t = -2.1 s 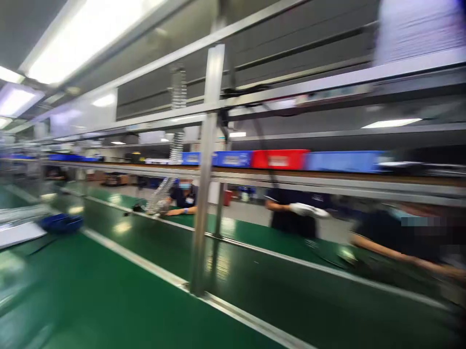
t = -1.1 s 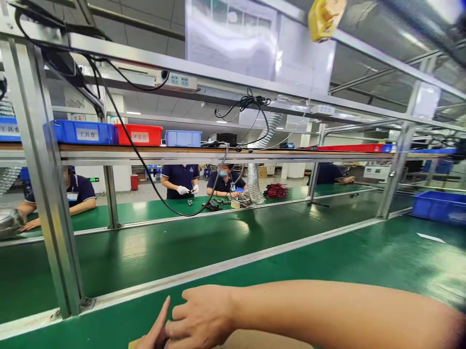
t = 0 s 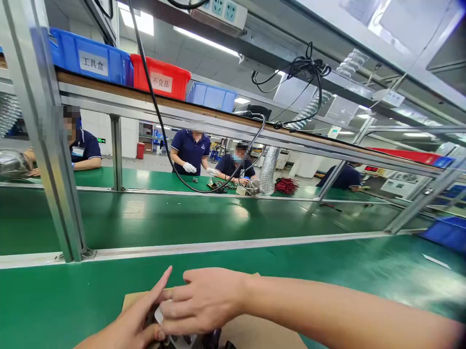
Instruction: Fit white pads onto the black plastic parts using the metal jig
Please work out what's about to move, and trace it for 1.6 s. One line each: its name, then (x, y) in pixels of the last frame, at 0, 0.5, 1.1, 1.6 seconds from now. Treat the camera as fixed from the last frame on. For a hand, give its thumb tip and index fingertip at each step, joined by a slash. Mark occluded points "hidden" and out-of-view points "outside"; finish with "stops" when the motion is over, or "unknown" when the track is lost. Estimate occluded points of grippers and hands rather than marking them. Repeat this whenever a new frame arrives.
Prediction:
slotted metal jig base: hidden hidden (176, 342) (170, 324)
small metal press block: (162, 316) (165, 318) (168, 321) (215, 265)
right hand: (180, 326)/(162, 327) (174, 328)/(172, 337) (187, 333)/(170, 317) (217, 283)/(210, 254)

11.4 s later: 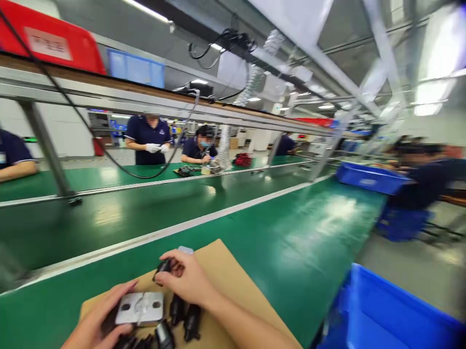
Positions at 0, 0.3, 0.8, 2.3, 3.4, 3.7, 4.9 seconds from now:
slotted metal jig base: (140, 309) (136, 317) (135, 320) (137, 310) stops
small metal press block: (186, 251) (186, 251) (186, 251) (186, 251) (186, 251) (186, 251) (181, 269)
black cylindrical plastic part: (164, 269) (151, 283) (142, 299) (144, 300) (142, 297) (143, 294) (139, 307)
left hand: (121, 326)/(127, 286) (125, 321)/(131, 281) (126, 323)/(131, 280) (133, 331)/(131, 283) (134, 311)/(133, 279) (134, 309)/(132, 280) (133, 337)/(136, 287)
right hand: (153, 279)/(158, 262) (148, 291)/(146, 272) (140, 305)/(132, 288) (146, 304)/(138, 293) (145, 310)/(135, 286) (149, 324)/(139, 279) (177, 278)/(177, 254)

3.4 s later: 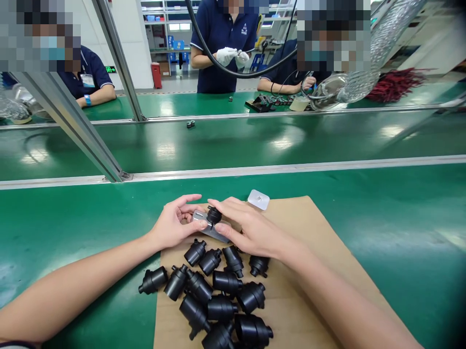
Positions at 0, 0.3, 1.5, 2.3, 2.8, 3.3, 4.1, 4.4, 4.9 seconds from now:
slotted metal jig base: (211, 228) (211, 224) (209, 224) (203, 225) (201, 227) stops
small metal press block: (258, 200) (258, 200) (252, 204) (207, 221) (207, 222) (206, 223) stops
left hand: (209, 224)/(202, 198) (208, 222)/(201, 199) (204, 238)/(205, 205) (207, 241)/(205, 205) (204, 244)/(203, 200) (201, 248)/(205, 203) (199, 249)/(201, 199) (200, 246)/(194, 192) (199, 243)/(194, 190)
right hand: (217, 226)/(208, 205) (217, 235)/(212, 200) (245, 210)/(246, 188) (209, 229)/(201, 209) (208, 231)/(200, 215) (209, 235)/(198, 216) (219, 240)/(202, 227) (209, 225)/(196, 224) (212, 235)/(209, 240)

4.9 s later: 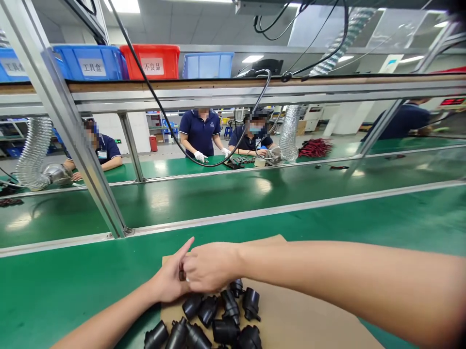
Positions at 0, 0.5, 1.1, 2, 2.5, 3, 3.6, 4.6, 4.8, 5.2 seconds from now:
slotted metal jig base: (202, 277) (202, 276) (207, 274) (222, 271) stops
small metal press block: (203, 269) (204, 268) (222, 259) (255, 242) stops
black cylindrical plastic part: (206, 268) (206, 268) (206, 268) (208, 262) (227, 246) (225, 249) (226, 248) (228, 251) (229, 246) (227, 246)
left hand: (200, 290)/(192, 239) (204, 288)/(190, 236) (201, 285)/(192, 237) (201, 268)/(209, 256) (217, 248)/(227, 241) (231, 243)/(224, 252) (214, 250)/(227, 241) (224, 253)/(230, 248) (232, 244)/(227, 251) (231, 245)/(227, 241)
right hand: (210, 280)/(208, 285) (205, 285)/(208, 272) (216, 251)/(214, 260) (217, 267)/(209, 248) (238, 245)/(229, 237) (242, 250)/(232, 244) (233, 249)/(224, 261) (236, 250)/(228, 247) (245, 251)/(233, 239) (243, 250)/(235, 236)

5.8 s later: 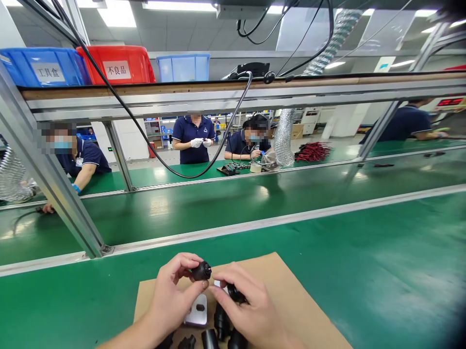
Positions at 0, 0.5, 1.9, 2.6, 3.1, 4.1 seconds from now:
black cylindrical plastic part: (202, 271) (206, 281) stops
left hand: (205, 280)/(198, 273) (209, 291)/(201, 281) (217, 299)/(212, 274) (214, 296)/(212, 274) (213, 290)/(211, 269) (212, 286)/(210, 270)
right hand: (216, 284)/(213, 282) (220, 281)/(224, 294) (218, 277)/(220, 288) (218, 276)/(220, 289) (217, 285)/(212, 273) (212, 288)/(206, 274)

